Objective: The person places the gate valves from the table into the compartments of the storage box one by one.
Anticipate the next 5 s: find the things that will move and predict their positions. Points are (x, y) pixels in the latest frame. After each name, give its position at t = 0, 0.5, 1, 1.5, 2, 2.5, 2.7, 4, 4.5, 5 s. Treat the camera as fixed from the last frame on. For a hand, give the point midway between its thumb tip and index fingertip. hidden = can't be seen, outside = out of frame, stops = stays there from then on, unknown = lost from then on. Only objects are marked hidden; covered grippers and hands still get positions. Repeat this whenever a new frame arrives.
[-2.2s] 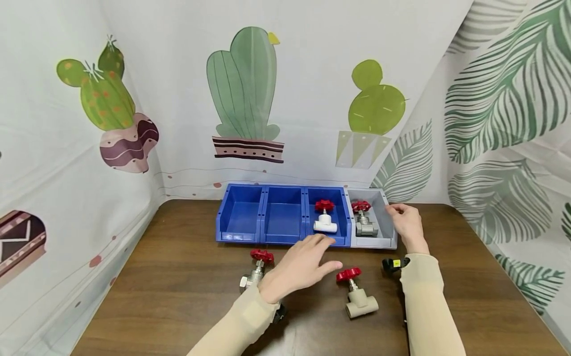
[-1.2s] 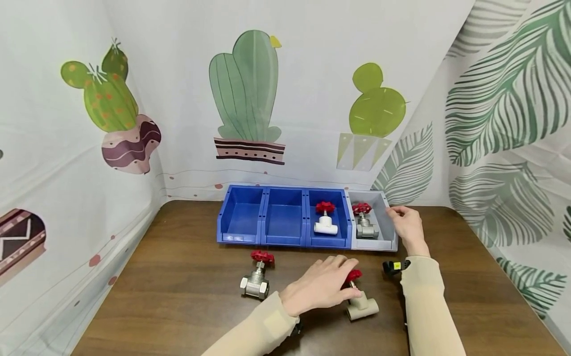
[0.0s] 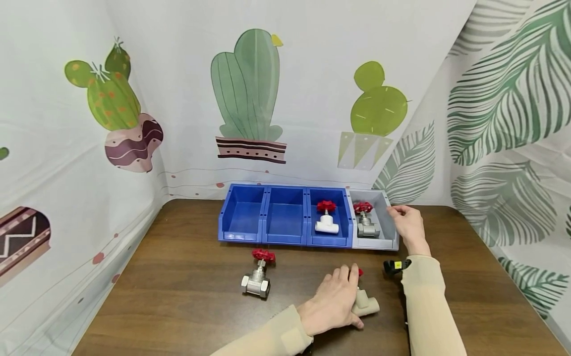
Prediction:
beige plastic gate valve with red handwheel: (360, 297) (361, 297) (362, 295) (352, 287) (332, 273) (309, 248) (303, 240) (290, 216) stops
left hand: (361, 296) (359, 296) (359, 294) (350, 283) (331, 268) (310, 244) (303, 237) (291, 212) stops

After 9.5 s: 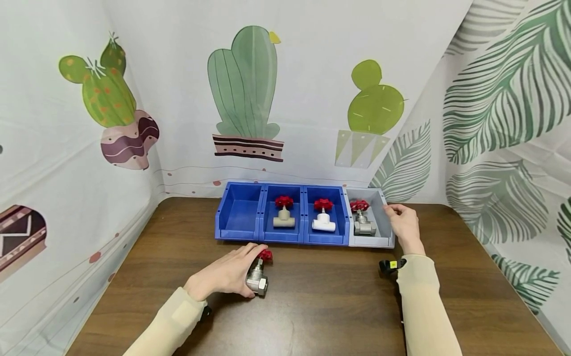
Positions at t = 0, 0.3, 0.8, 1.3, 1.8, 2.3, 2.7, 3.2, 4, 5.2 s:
shiny silver gate valve with red handwheel: (256, 274) (256, 274) (256, 265) (246, 242) (241, 225) (243, 214) (245, 211) (246, 210) (247, 213) (245, 214)
left hand: (263, 273) (263, 272) (262, 262) (252, 240) (245, 223) (247, 212) stops

